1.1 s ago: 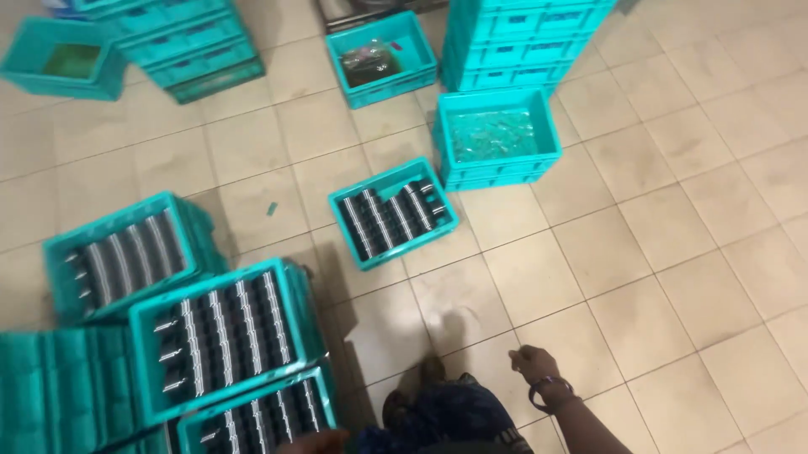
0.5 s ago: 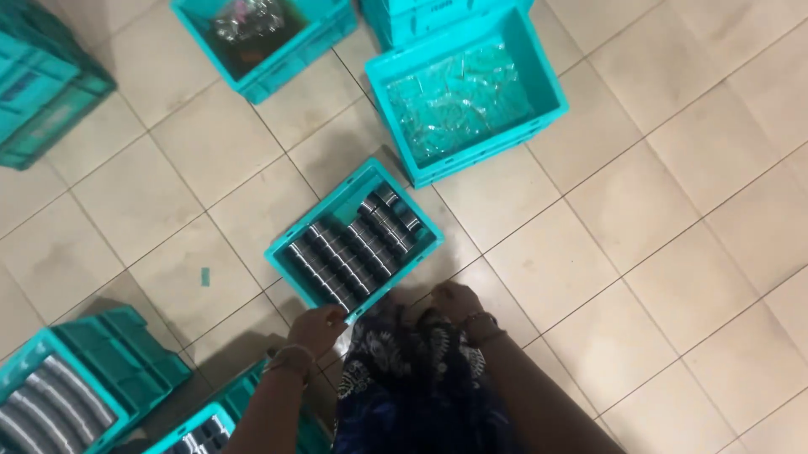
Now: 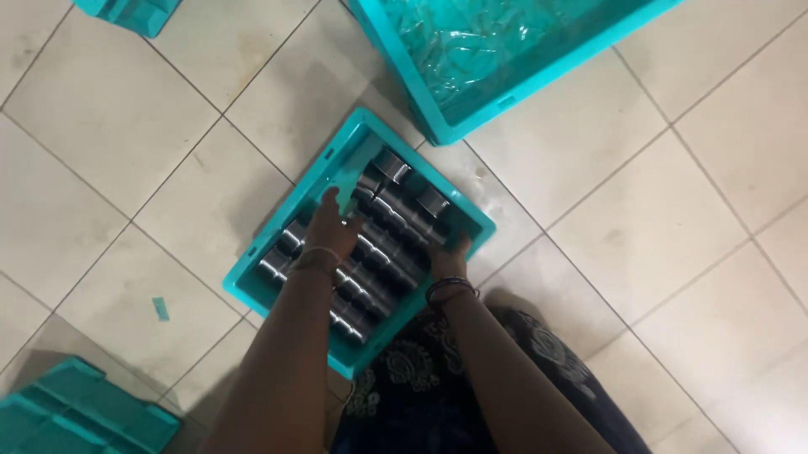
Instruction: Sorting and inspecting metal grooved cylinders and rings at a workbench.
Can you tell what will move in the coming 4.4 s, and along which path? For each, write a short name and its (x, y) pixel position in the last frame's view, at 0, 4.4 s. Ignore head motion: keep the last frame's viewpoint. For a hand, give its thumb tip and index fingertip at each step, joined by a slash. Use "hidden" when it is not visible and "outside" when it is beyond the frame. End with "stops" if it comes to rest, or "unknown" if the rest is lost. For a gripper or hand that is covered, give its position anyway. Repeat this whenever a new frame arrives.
left hand: (360, 218)/(334, 187) outside
right hand: (429, 245)/(460, 232) outside

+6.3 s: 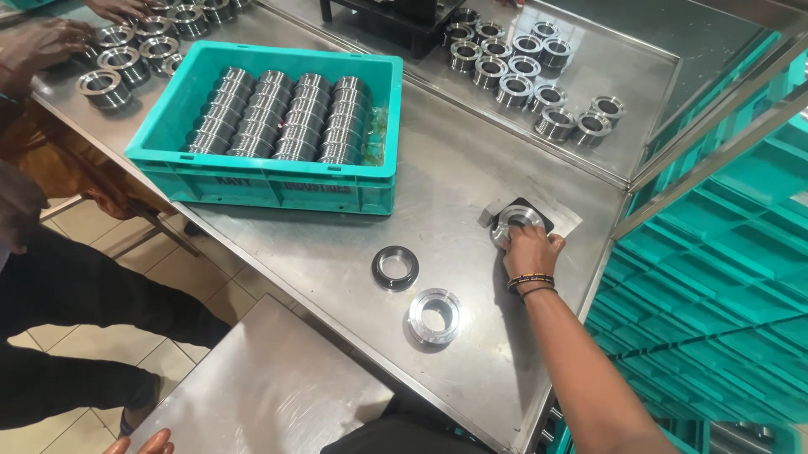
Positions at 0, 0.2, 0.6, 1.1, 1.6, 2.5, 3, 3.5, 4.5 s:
grooved steel cylinder: (518, 226) (517, 225) (505, 237) (473, 289) (468, 289) (232, 298) (212, 287) (214, 269) hidden
grooved steel cylinder: (434, 317) (434, 317) (434, 317) (412, 308) (407, 296) (163, 335) (121, 349) (116, 343) hidden
left hand: (157, 433)/(159, 415) (152, 437)/(156, 417) (253, 407)/(244, 383) (390, 343)/(397, 323) (416, 321)/(411, 308) (185, 345)/(188, 332) (142, 353)/(147, 338) (141, 344)/(143, 332) outside
right hand: (506, 243)/(510, 234) (503, 242)/(509, 234) (478, 256)/(498, 250) (462, 321)/(465, 299) (470, 308)/(472, 295) (247, 313)/(239, 293) (221, 295)/(215, 282) (219, 276)/(217, 260) (404, 301)/(401, 300)

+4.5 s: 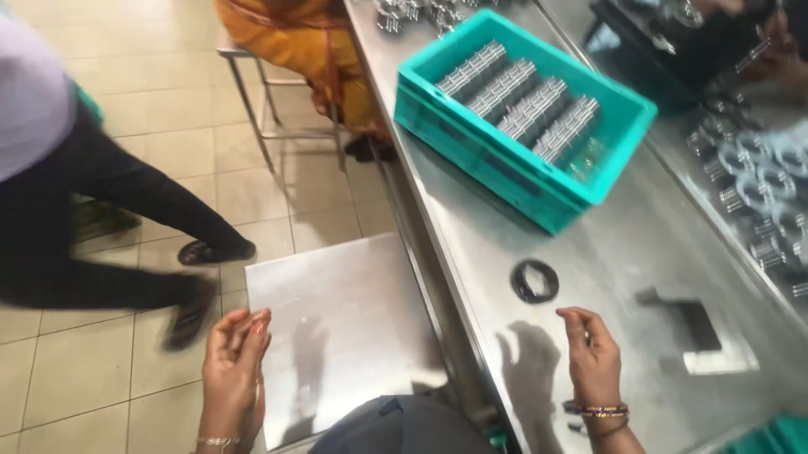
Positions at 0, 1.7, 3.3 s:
left hand: (258, 328)/(248, 312) (463, 207)/(467, 185) (407, 205)/(407, 192)
right hand: (572, 315)/(563, 312) (542, 423)/(572, 406) unknown

